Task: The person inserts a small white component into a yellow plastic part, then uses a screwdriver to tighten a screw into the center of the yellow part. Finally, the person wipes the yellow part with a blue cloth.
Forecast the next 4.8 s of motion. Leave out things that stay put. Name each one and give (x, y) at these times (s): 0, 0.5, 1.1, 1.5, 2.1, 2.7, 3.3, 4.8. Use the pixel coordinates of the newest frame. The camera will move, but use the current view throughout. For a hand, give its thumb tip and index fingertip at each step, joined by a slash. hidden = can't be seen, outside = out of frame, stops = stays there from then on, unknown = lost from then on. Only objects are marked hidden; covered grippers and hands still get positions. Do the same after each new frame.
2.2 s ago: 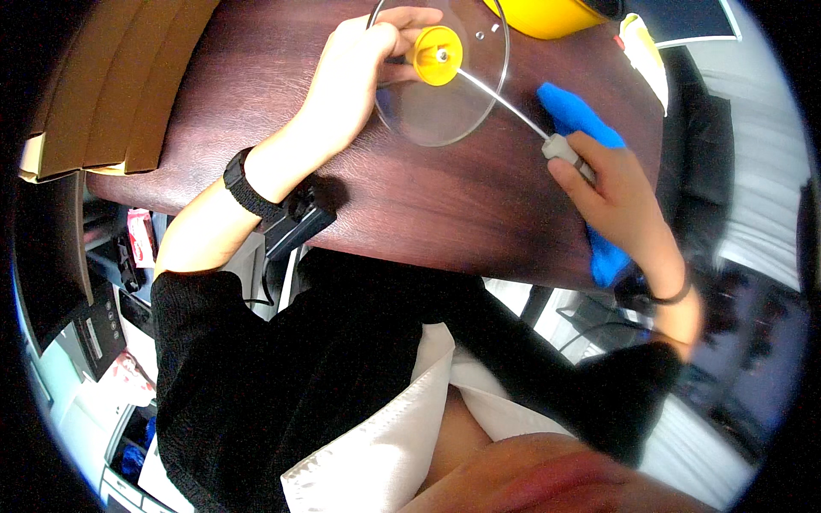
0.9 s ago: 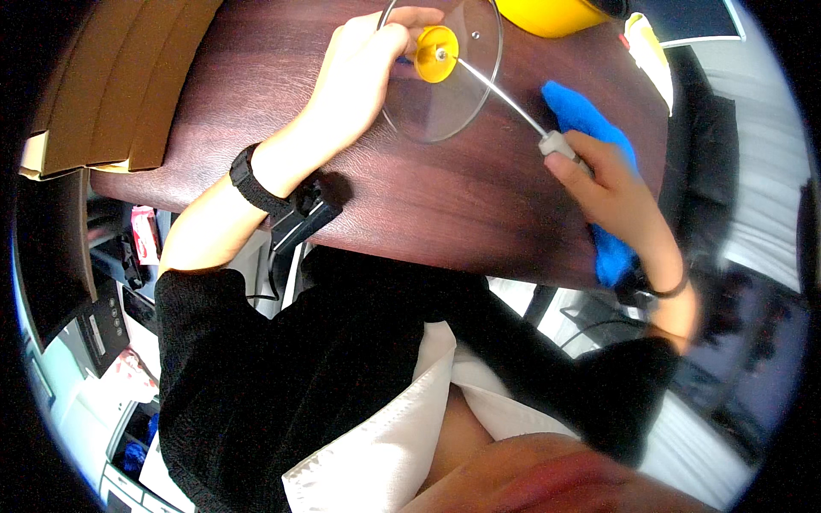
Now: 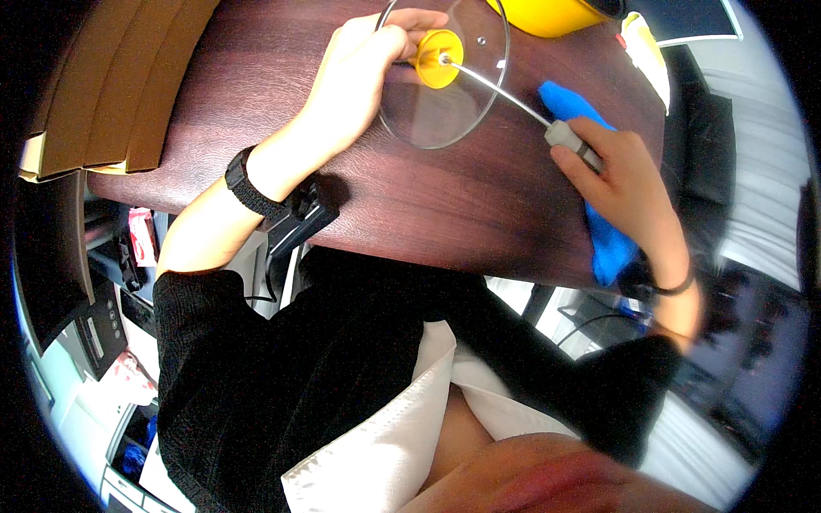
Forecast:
screwdriver with grey and white handle: (535, 114) (522, 133) (539, 117) (532, 115) (527, 130) (533, 117) stops
left hand: (401, 36)/(443, 22) (388, 43)/(433, 22) (393, 34)/(440, 18) (395, 39)/(443, 27) (394, 49)/(438, 21) (399, 43)/(442, 25) (401, 59)/(449, 34) (407, 41)/(452, 34)
right hand: (557, 152)/(566, 143) (538, 142)/(535, 182) (558, 151)/(564, 136) (555, 153)/(562, 140) (546, 133)/(537, 179) (554, 151)/(559, 136) (550, 143)/(558, 136) (559, 143)/(566, 115)

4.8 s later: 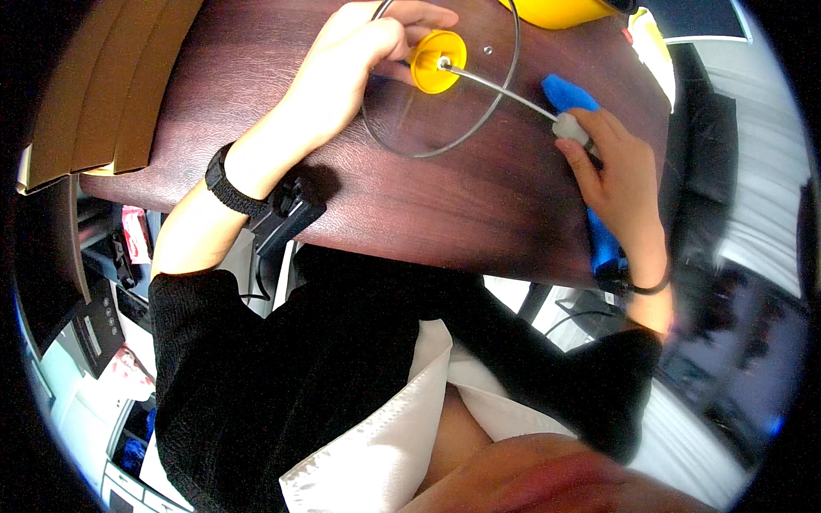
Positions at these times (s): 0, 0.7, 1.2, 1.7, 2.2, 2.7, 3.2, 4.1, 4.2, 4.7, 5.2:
glass pot lid with yellow knob: (439, 68) (433, 81) (435, 85) (430, 67) (430, 71) (427, 74) (428, 73) (429, 75) (428, 76) (438, 80) (437, 78)
screwdriver with grey and white handle: (538, 109) (528, 113) (507, 163) (522, 135) (520, 115) (523, 116) (536, 89) (522, 121) (519, 133) (545, 133) (535, 124)
left hand: (398, 33)/(450, 25) (391, 43)/(439, 51) (398, 57)/(450, 39) (387, 44)/(440, 25) (390, 39)/(442, 27) (386, 41)/(439, 30) (393, 40)/(440, 35) (395, 41)/(450, 28) (392, 44)/(448, 27) (411, 52)/(455, 33) (409, 48)/(456, 31)
right hand: (561, 142)/(569, 113) (553, 141)/(559, 118) (520, 180)/(502, 201) (536, 165)/(539, 154) (544, 146)/(550, 124) (548, 146)/(554, 125) (575, 118)/(583, 85) (545, 145)/(548, 154) (538, 149)/(531, 174) (558, 160)/(558, 157) (556, 155)/(568, 131)

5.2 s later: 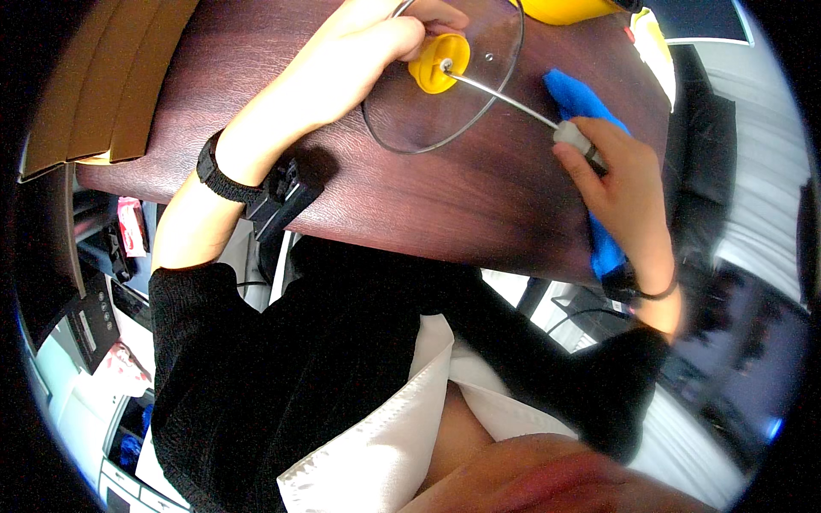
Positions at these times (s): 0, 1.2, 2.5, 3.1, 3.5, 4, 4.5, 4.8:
screwdriver with grey and white handle: (539, 118) (548, 111) (540, 142) (536, 125) (533, 126) (532, 154) (533, 141) (524, 160)
left hand: (416, 35)/(462, 23) (406, 50)/(464, 27) stops
right hand: (559, 149)/(571, 126) (572, 146)/(585, 117) (554, 174)/(544, 175) (550, 164)/(559, 142) (548, 165)/(559, 145) (549, 156)/(521, 194) (545, 157)/(529, 173) (543, 162)/(508, 190)

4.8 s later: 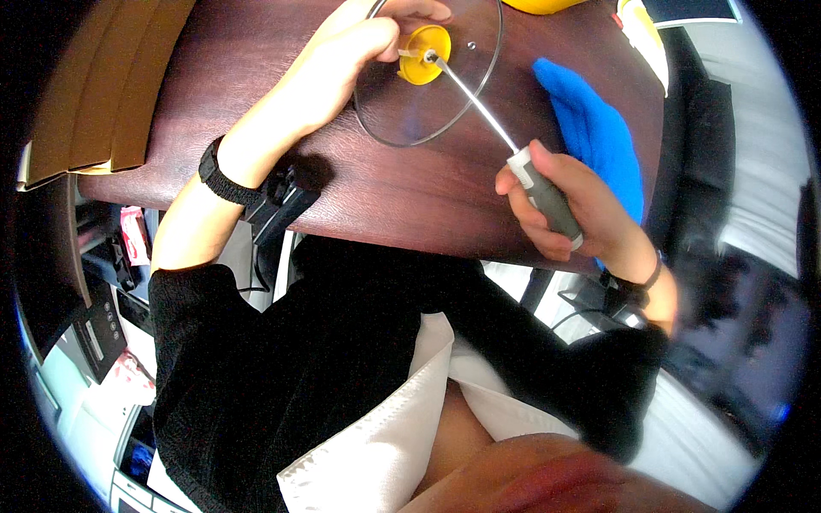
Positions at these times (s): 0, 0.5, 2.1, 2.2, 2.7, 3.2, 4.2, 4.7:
glass pot lid with yellow knob: (426, 60) (424, 59) outside outside outside outside outside outside
screwdriver with grey and white handle: (513, 147) (537, 124) outside outside (481, 11) (493, 12) (494, 18) (497, 23)
left hand: (387, 45)/(445, 15) (385, 37)/(439, 13) outside outside outside outside outside outside
right hand: (532, 149)/(500, 179) (551, 145)/(553, 145) outside/(536, 10) (518, 3)/(535, 23) (488, 33)/(516, 40) (499, 38)/(530, 30) (504, 46)/(531, 37) (504, 49)/(535, 39)

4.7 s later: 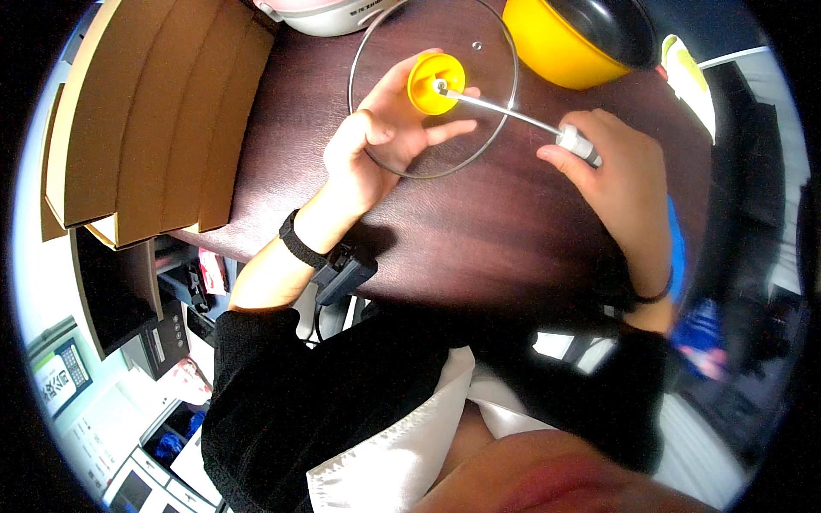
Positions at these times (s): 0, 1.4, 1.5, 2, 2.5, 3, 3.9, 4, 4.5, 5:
glass pot lid with yellow knob: (435, 86) (445, 97) (450, 100) (442, 100) (420, 78) (412, 77) (424, 86) (426, 86) (428, 87) (433, 92)
screwdriver with grey and white handle: (536, 123) (548, 130) (553, 137) (532, 147) (502, 161) (502, 131) (519, 135) (520, 135) (523, 135) (529, 136)
left hand: (386, 124)/(444, 51) (404, 145)/(453, 58) (418, 160)/(456, 62) (427, 154)/(440, 65) (395, 153)/(415, 48) (378, 125)/(419, 45) (385, 135)/(426, 53) (387, 137)/(431, 54) (400, 139)/(434, 53) (399, 152)/(438, 59)
right hand: (542, 153)/(572, 136) (557, 162)/(588, 145) (560, 165)/(590, 152) (531, 174)/(566, 171) (502, 150)/(498, 203) (509, 149)/(526, 160) (532, 155)/(556, 158) (533, 155)/(556, 158) (536, 155)/(559, 160) (539, 157)/(566, 159)

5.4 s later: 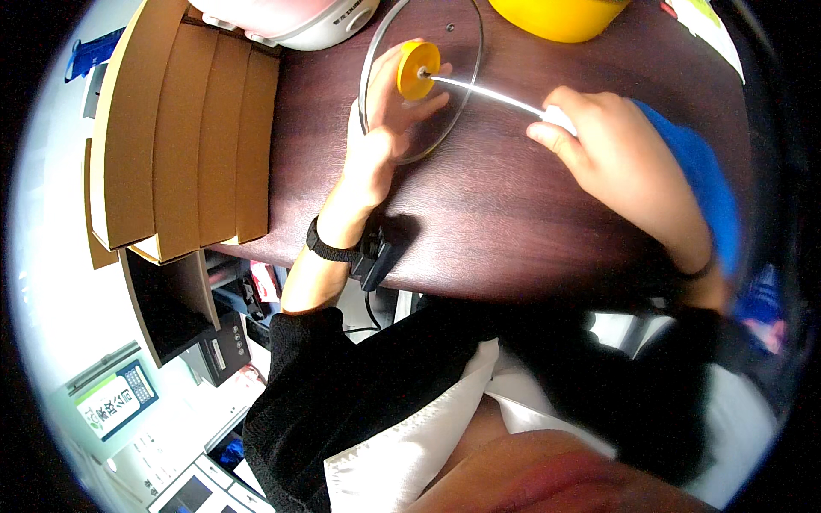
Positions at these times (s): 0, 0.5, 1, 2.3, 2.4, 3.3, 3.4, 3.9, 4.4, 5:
glass pot lid with yellow knob: (421, 72) (407, 69) hidden (414, 76) (413, 76) (380, 64) (380, 62) (398, 67) (411, 73) (412, 79)
screwdriver with grey and white handle: (525, 108) (511, 106) (523, 102) (530, 99) (528, 100) (494, 128) (497, 117) (525, 88) (527, 92) (518, 98)
left hand: (402, 132)/(419, 42) (379, 127)/(407, 39) unknown
right hand: (535, 127)/(562, 124) (521, 127)/(546, 129) (536, 127)/(564, 118) (545, 124)/(570, 117) (543, 125)/(569, 120) (495, 124)/(490, 168) (498, 124)/(504, 159) (541, 116)/(566, 96) (545, 119)/(569, 99) (529, 121)/(558, 109)

